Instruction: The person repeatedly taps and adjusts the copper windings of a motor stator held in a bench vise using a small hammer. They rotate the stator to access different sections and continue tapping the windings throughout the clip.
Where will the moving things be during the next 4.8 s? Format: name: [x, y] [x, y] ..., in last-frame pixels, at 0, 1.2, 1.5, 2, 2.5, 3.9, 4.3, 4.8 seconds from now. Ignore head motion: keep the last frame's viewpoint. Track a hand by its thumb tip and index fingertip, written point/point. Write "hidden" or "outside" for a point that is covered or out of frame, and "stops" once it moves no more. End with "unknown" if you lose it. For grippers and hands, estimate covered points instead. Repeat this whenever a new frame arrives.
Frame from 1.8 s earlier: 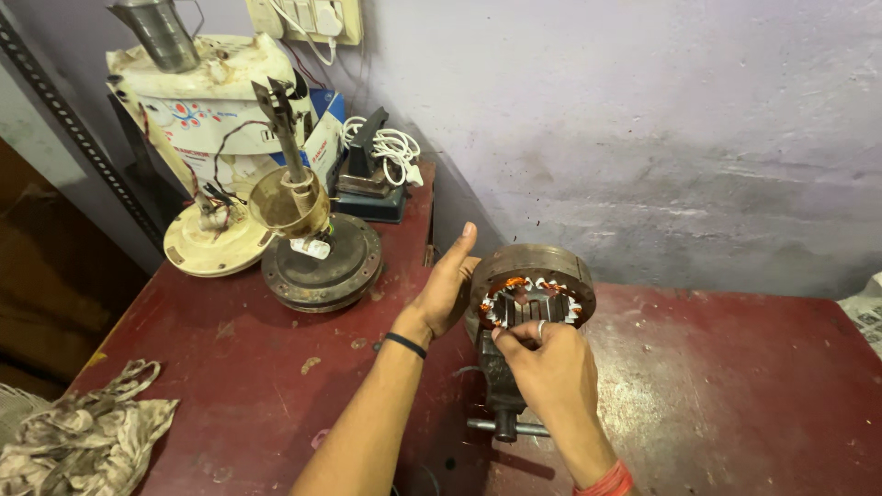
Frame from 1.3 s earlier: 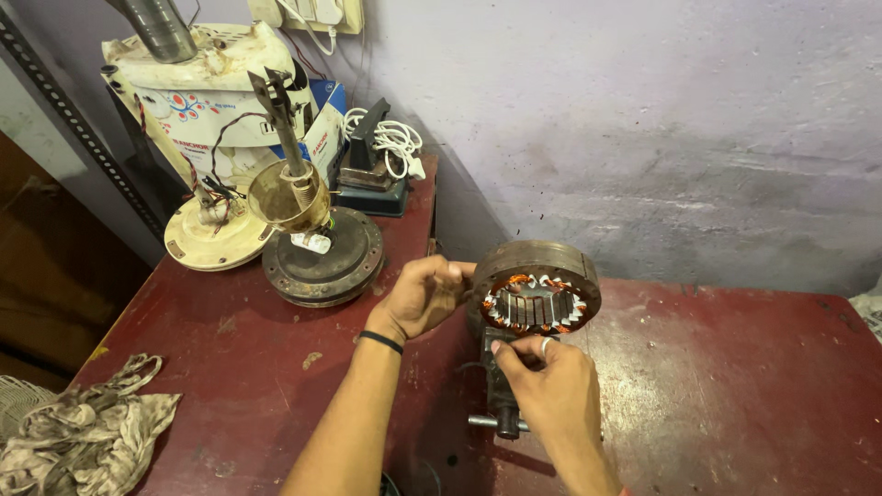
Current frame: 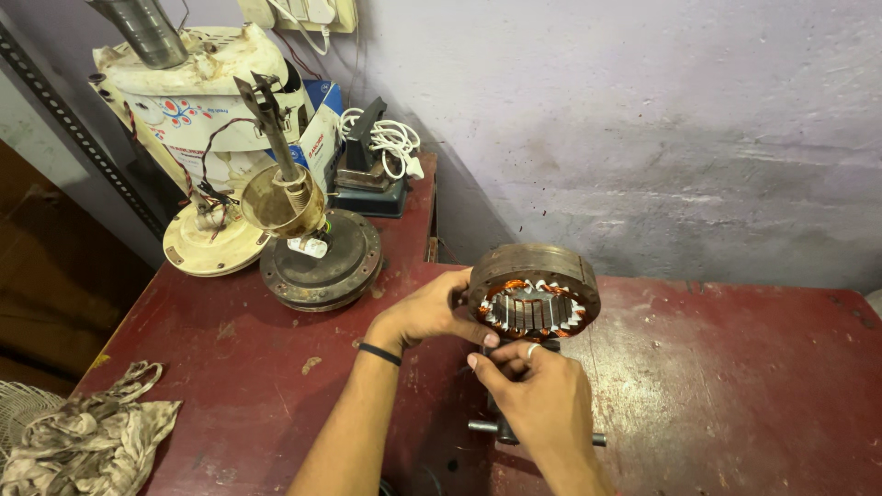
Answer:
left hand: [492, 347]/[512, 291] [495, 347]/[512, 275] [492, 347]/[512, 281] [496, 349]/[484, 265] [508, 356]/[502, 387] [511, 343]/[526, 381] stops
right hand: [473, 354]/[493, 361] [570, 335]/[623, 317] [524, 334]/[577, 269] [514, 344]/[519, 296] [525, 343]/[525, 301] [529, 274]/[511, 257] stops

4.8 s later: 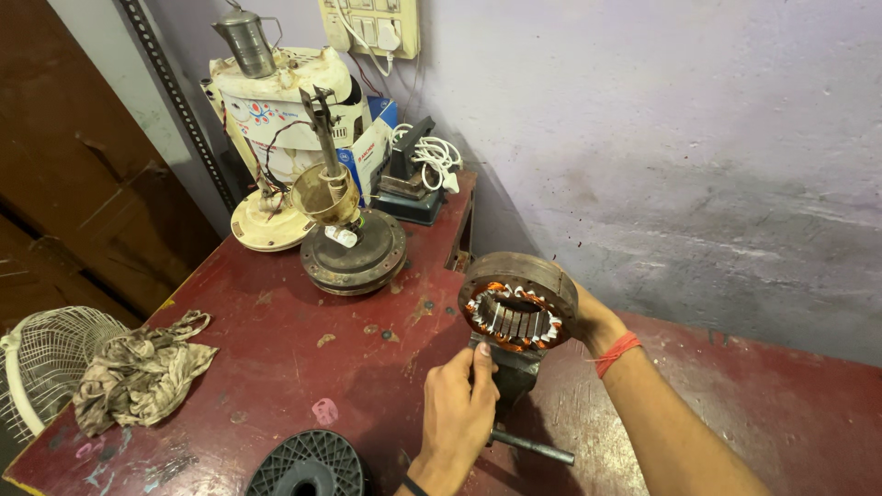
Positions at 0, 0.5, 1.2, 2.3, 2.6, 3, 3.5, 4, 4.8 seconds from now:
left hand: [485, 343]/[492, 376] [487, 362]/[479, 383] [518, 386]/[498, 338] [492, 396]/[482, 373] [483, 407]/[477, 387] [475, 419]/[476, 404] [470, 444]/[468, 416] [470, 337]/[435, 258] [488, 338]/[485, 275]
right hand: [522, 292]/[515, 275] [524, 295]/[515, 277] [526, 289]/[524, 272] [516, 308]/[509, 279] [516, 307]/[508, 281] [515, 309]/[505, 277] [515, 308]/[502, 280] [531, 279]/[514, 271] [498, 336]/[510, 303]

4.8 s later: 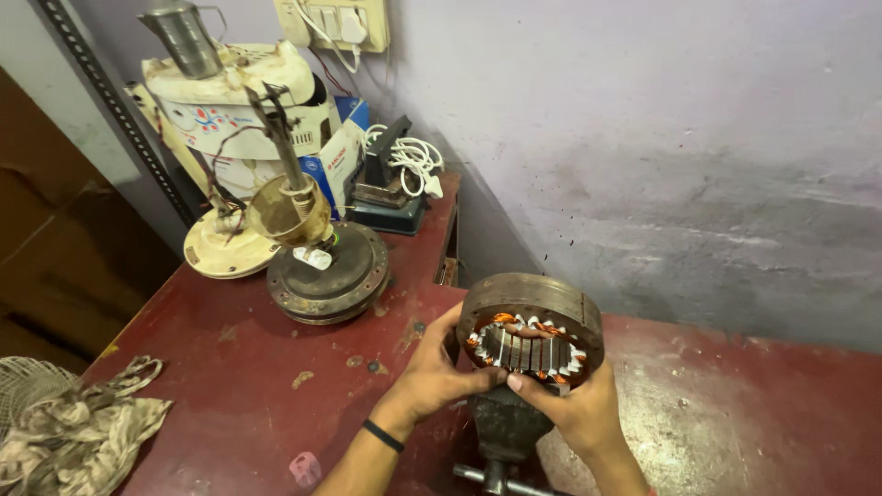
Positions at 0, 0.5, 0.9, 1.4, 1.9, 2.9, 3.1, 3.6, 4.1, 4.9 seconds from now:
left hand: [498, 381]/[486, 303] [496, 380]/[488, 303] [498, 379]/[486, 305] [491, 380]/[492, 315] [493, 381]/[487, 305] [486, 366]/[487, 302] [485, 367]/[489, 306] [481, 374]/[491, 319] [478, 386]/[487, 326] [499, 397]/[493, 318]
right hand: [511, 379]/[520, 336] [512, 382]/[524, 337] [512, 385]/[524, 337] [508, 382]/[524, 339] [514, 382]/[525, 338] [509, 371]/[524, 327] [507, 376]/[518, 334] [507, 389]/[519, 337] [505, 405]/[526, 348] [518, 402]/[532, 357]

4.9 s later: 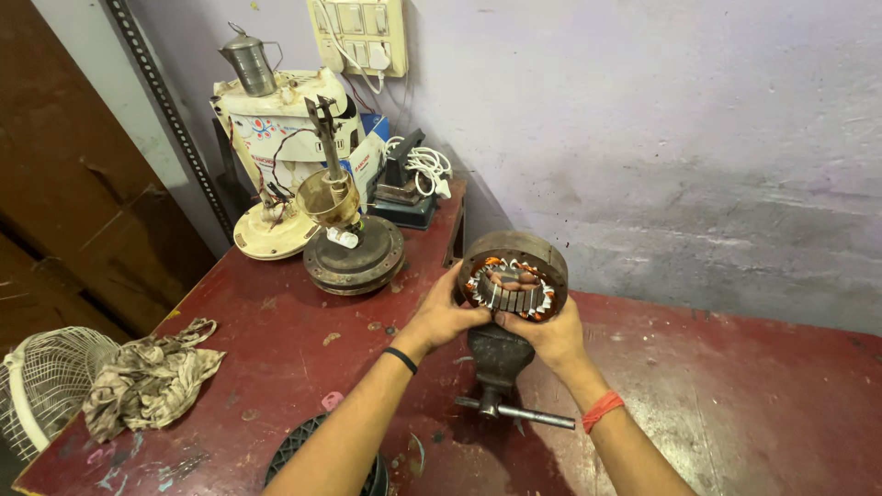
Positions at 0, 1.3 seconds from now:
left hand: [487, 315]/[485, 261] [454, 353]/[424, 281]
right hand: [501, 315]/[512, 284] [508, 318]/[527, 271]

